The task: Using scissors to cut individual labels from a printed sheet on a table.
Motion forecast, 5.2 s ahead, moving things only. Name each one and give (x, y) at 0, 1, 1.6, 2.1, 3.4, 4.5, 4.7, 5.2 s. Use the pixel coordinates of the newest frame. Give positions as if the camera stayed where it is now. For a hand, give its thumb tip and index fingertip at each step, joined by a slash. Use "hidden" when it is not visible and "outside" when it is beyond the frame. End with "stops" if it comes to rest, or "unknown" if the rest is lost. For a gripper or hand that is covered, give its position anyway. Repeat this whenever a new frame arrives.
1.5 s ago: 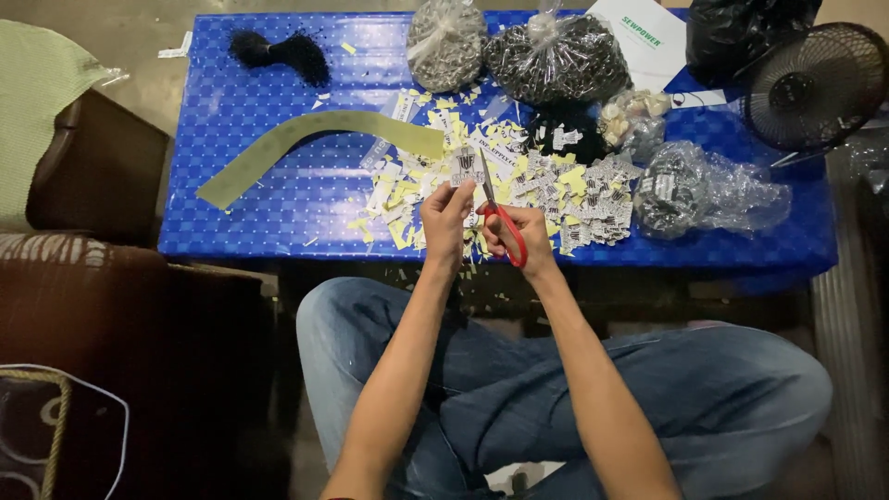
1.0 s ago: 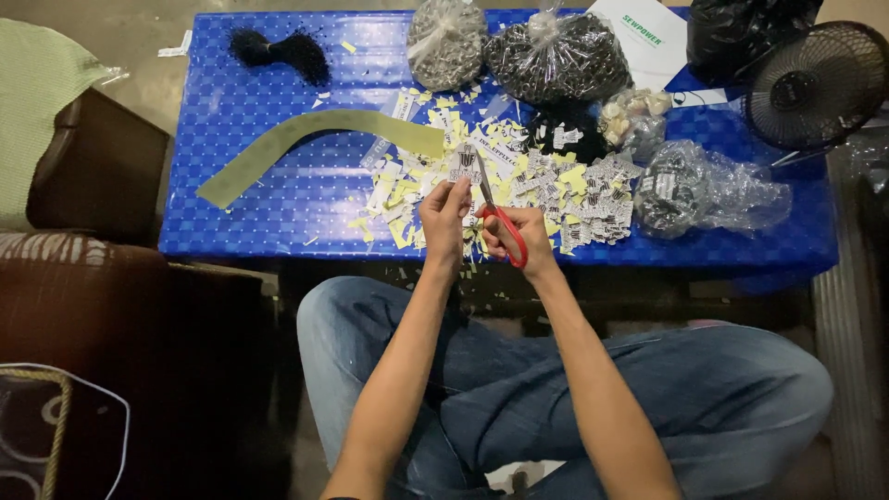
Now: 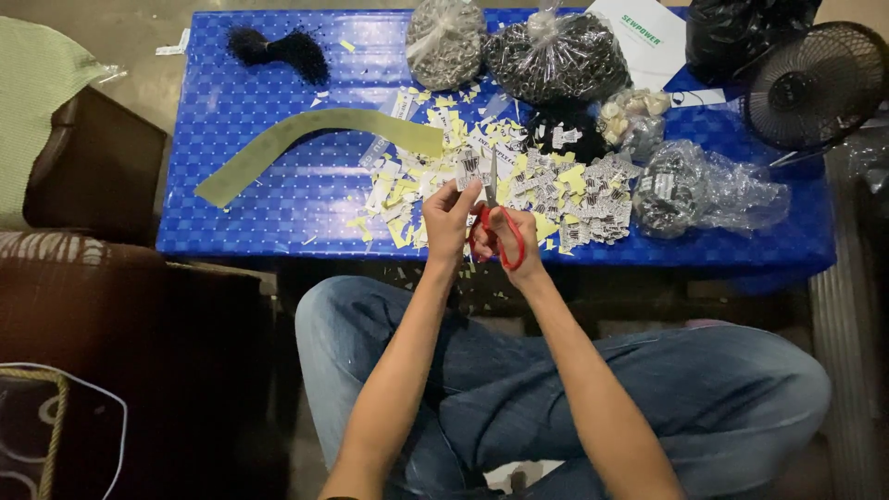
left hand: (481, 180)/(479, 186) (463, 176)/(466, 195) (454, 174)/(465, 189) (454, 173)/(465, 188) (458, 176)/(470, 189) (463, 179)/(473, 187) stops
right hand: (495, 201)/(488, 235) (478, 206)/(475, 230) (466, 212)/(474, 241) (469, 214)/(480, 242) (472, 216)/(481, 246) stops

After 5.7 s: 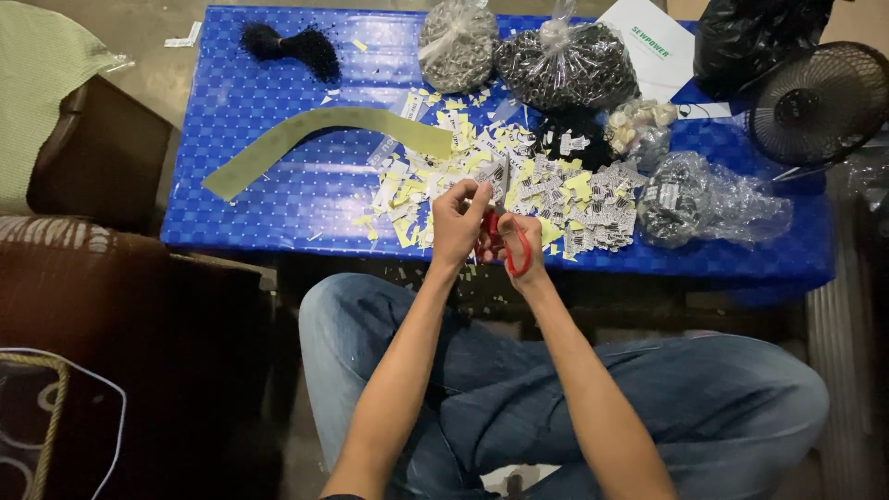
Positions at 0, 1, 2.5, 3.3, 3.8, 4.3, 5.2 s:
red-handled scissors: (500, 217) (502, 212) (500, 214) (497, 213) (497, 213) (501, 211) (549, 191)
small printed label piece: (490, 176) (491, 175) (486, 182) (480, 178) (480, 178) (486, 181) (502, 193)
left hand: (487, 185)/(490, 201) (486, 184)/(491, 193) (489, 191)/(491, 198) (479, 184)/(485, 197) (479, 183)/(486, 197) (480, 184)/(485, 197) (503, 198)/(503, 208)
right hand: (503, 207)/(491, 241) (489, 210)/(490, 245) (487, 211)/(487, 246) (483, 215)/(488, 247) (488, 213)/(491, 247) (486, 207)/(493, 245) (523, 193)/(530, 181)

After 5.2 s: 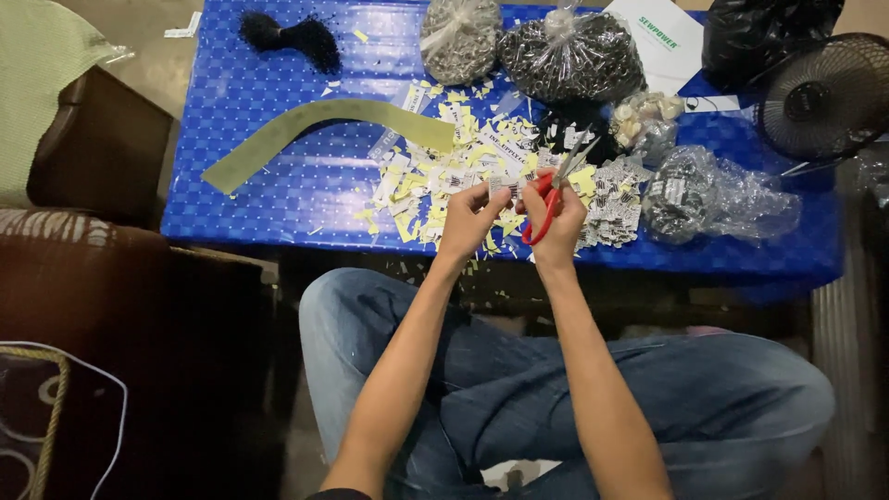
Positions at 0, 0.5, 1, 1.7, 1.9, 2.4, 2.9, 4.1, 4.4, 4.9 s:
red-handled scissors: (553, 186) (496, 208) (500, 207) (499, 208) (498, 208) (502, 207) (502, 207) (491, 210) (488, 211) (535, 188)
small printed label piece: (504, 187) (476, 175) (478, 177) (475, 176) (474, 176) (484, 183) (489, 183) (458, 179) (456, 179) (488, 187)
left hand: (506, 192)/(505, 203) (480, 177)/(485, 189) (483, 180)/(487, 187) (484, 178)/(486, 195) (480, 179)/(483, 196) (485, 179)/(487, 182) (491, 183)/(493, 189) (466, 171)/(469, 189) (459, 169)/(467, 188) (503, 183)/(493, 181)
right hand: (526, 188)/(533, 176) (470, 216)/(482, 228) (480, 207)/(489, 241) (482, 207)/(493, 245) (479, 207)/(491, 244) (490, 200)/(488, 239) (492, 198)/(489, 239) (473, 211)/(487, 247) (470, 212)/(483, 241) (510, 194)/(516, 178)

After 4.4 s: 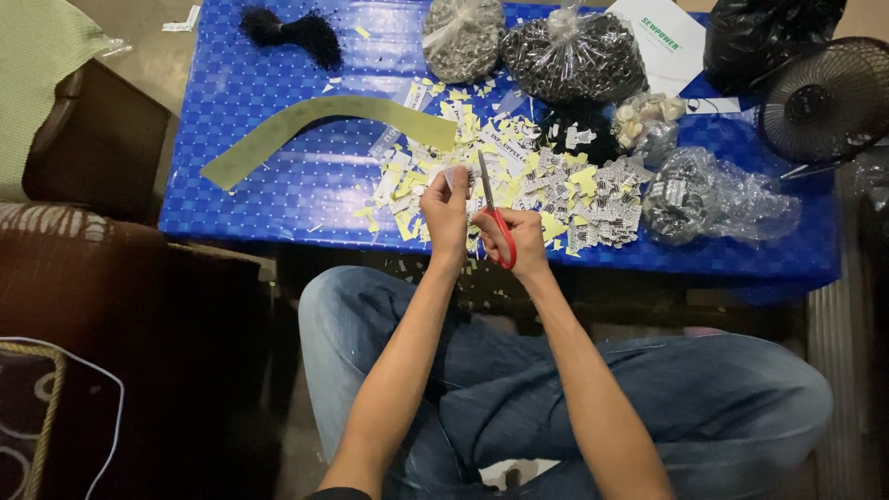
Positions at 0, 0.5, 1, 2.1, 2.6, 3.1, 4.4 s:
red-handled scissors: (492, 210) (539, 187) (505, 204) (504, 201) (495, 207) (498, 207) (502, 212)
small printed label piece: (460, 178) (491, 186) (480, 169) (480, 171) (469, 159) (474, 160) (481, 159)
left hand: (463, 167)/(471, 186) (507, 182)/(496, 180) (490, 175)/(493, 184) (495, 177)/(492, 195) (476, 167)/(483, 186) (481, 171)/(485, 182) (483, 173)/(484, 181)
right hand: (474, 211)/(487, 240) (513, 193)/(520, 177) (479, 202)/(483, 209) (485, 198)/(493, 237) (477, 204)/(491, 241) (478, 208)/(490, 237) (482, 211)/(504, 242)

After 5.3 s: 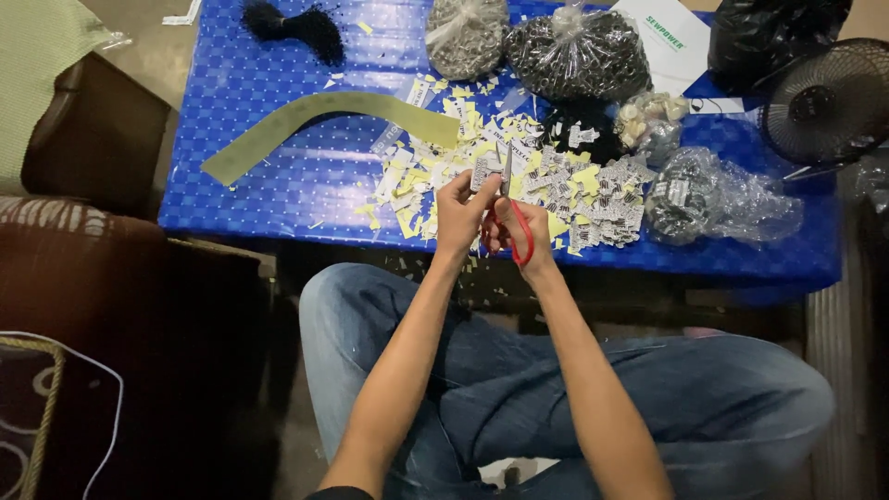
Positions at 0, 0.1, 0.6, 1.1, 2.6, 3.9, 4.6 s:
red-handled scissors: (507, 203) (506, 203) (507, 200) (539, 192) (502, 206) stops
right hand: (496, 194)/(495, 229) (495, 193)/(496, 230) (494, 192)/(498, 233) (517, 179)/(516, 189) (476, 209)/(490, 231) (477, 201)/(492, 238) (485, 205)/(495, 241)

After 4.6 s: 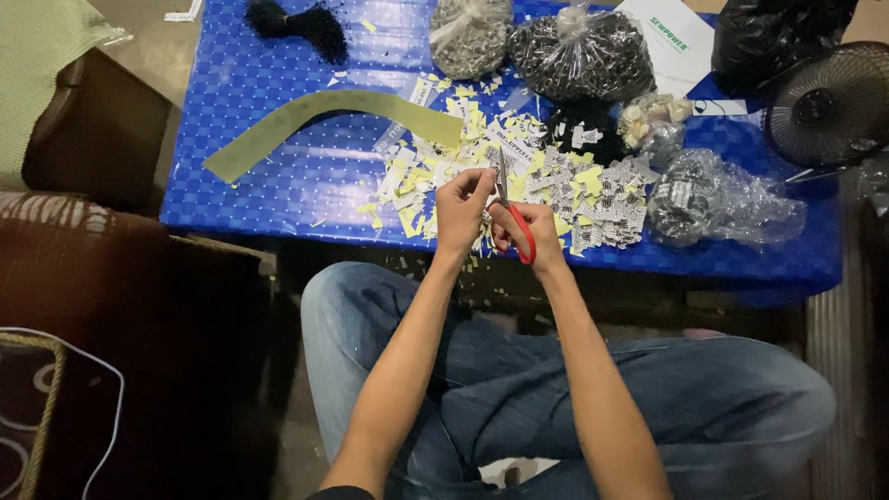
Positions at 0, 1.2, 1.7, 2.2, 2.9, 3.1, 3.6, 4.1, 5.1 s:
small printed label piece: (493, 160) (492, 164) (487, 167) (490, 168) (493, 170) (494, 172) (488, 175) (494, 179) (504, 179)

